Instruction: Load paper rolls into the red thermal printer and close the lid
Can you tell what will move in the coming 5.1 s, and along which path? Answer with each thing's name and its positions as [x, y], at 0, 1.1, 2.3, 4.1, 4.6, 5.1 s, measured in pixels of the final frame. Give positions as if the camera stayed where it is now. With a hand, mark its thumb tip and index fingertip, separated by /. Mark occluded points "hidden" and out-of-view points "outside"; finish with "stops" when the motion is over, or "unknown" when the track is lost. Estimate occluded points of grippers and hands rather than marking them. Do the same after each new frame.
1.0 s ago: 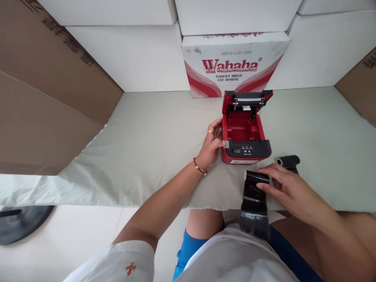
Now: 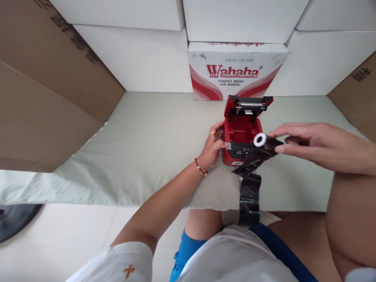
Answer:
black paper roll with white core: [250, 182] [250, 182] [250, 182] [250, 182] [250, 182] [278, 169]
black paper roll with white core: [269, 143] [240, 135] hidden [256, 129] [286, 165] [281, 166]
left hand: [228, 143]/[224, 123] [239, 161]/[249, 154] [228, 145]/[233, 130] [229, 144]/[223, 120] stops
right hand: [275, 145]/[269, 139] [275, 91]/[275, 81] [276, 145]/[256, 138] [260, 136]/[255, 126] [278, 165]/[272, 164] [277, 173]/[266, 160]

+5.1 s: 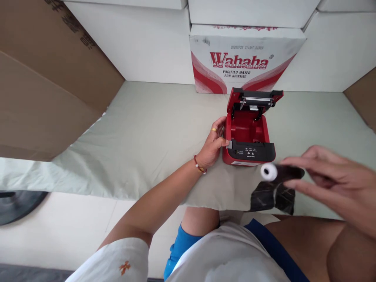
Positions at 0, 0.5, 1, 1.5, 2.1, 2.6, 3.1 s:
black paper roll with white core: [282, 173] [247, 124] [245, 129] [245, 135] stops
left hand: [230, 143]/[227, 118] [230, 142]/[227, 118] [230, 141]/[227, 118] [245, 169]/[249, 158] [222, 144]/[229, 121] [229, 145]/[227, 127] [229, 145]/[219, 114]
right hand: [280, 178]/[269, 163] [250, 128]/[245, 120] [246, 128]/[244, 122] [284, 91]/[280, 84] [289, 138]/[265, 134] [277, 158]/[255, 151] [276, 164]/[251, 160]

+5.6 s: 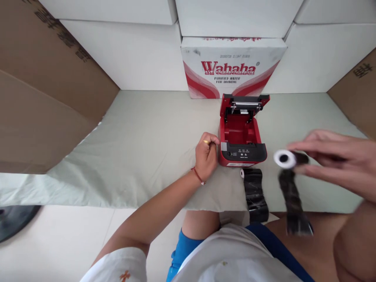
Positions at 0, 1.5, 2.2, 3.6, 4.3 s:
black paper roll with white core: [291, 160] [237, 139] stops
left hand: [215, 142]/[219, 145] [243, 165]/[249, 161] [219, 145]/[226, 127] [225, 147]/[214, 116] [223, 146]/[218, 122]
right hand: [283, 163]/[272, 148] [278, 114]/[259, 109] [268, 141]/[254, 139] [255, 168]/[246, 164] [243, 131]/[244, 139]

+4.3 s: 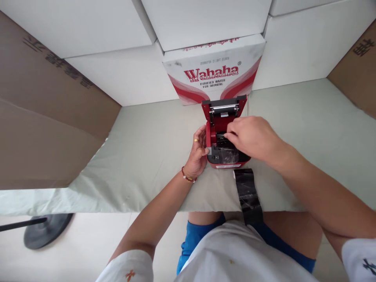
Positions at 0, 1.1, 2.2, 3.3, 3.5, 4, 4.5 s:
black paper roll with white core: [244, 176] [244, 176] [228, 132] [224, 141] hidden hidden hidden
black paper roll with white core: [223, 139] [277, 163] [259, 164] stops
left hand: [209, 150]/[206, 126] [209, 149]/[206, 126] [210, 150]/[207, 127] [220, 166]/[223, 155] [219, 166]/[222, 154] [198, 147]/[205, 134] [209, 149]/[196, 123]
right hand: [228, 134]/[232, 140] [273, 161]/[271, 156] [233, 133]/[229, 126] [258, 116]/[238, 115] [255, 134]/[239, 134] [253, 139]/[238, 140] [247, 163]/[234, 156]

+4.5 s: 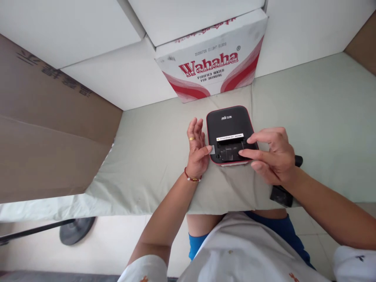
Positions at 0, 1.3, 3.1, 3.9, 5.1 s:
black paper roll with white core: hidden [227, 128] [250, 177] stops
black paper roll with white core: [293, 163] [293, 163] [253, 134] [225, 134] hidden
left hand: [212, 147]/[197, 121] [214, 147]/[208, 122] [213, 146]/[207, 122] [226, 163]/[231, 155] [204, 151]/[207, 135]
right hand: [255, 161]/[240, 154] [225, 127]/[228, 126] [250, 137]/[241, 127] [240, 101]/[234, 104] [257, 134]/[242, 137]

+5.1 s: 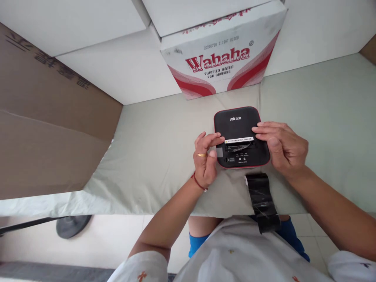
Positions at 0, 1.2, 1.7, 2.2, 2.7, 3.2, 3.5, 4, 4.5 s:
black paper roll with white core: [257, 181] [257, 181] [257, 181] [257, 181] [261, 201] [240, 127] [239, 125] [235, 133] hidden
black paper roll with white core: hidden [236, 138] [234, 128] [256, 146] [289, 174] stops
left hand: [212, 154]/[216, 137] [220, 151]/[211, 119] [220, 149]/[214, 121] [220, 151]/[216, 123] [220, 150]/[217, 124] [219, 152]/[213, 127] [231, 170]/[232, 147] [238, 174]/[244, 163] [240, 178]/[242, 167]
right hand: [270, 138]/[253, 141] [238, 130]/[239, 135] [238, 133]/[237, 126] unknown

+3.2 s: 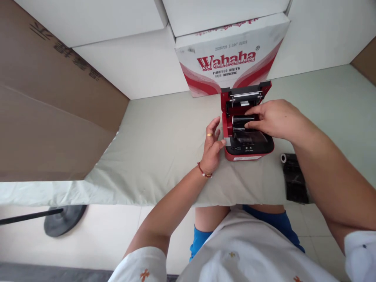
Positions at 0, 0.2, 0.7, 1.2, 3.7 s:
black paper roll with white core: [244, 122] [243, 121] [241, 126] hidden [280, 171]
left hand: [225, 142]/[220, 120] [237, 158]/[238, 137] [243, 163]/[249, 153] [244, 167]/[247, 156] [225, 138]/[222, 118]
right hand: [247, 123]/[242, 117] [247, 122]/[243, 116] [271, 79]/[268, 81] [271, 126]/[255, 124] [271, 178]/[264, 173]

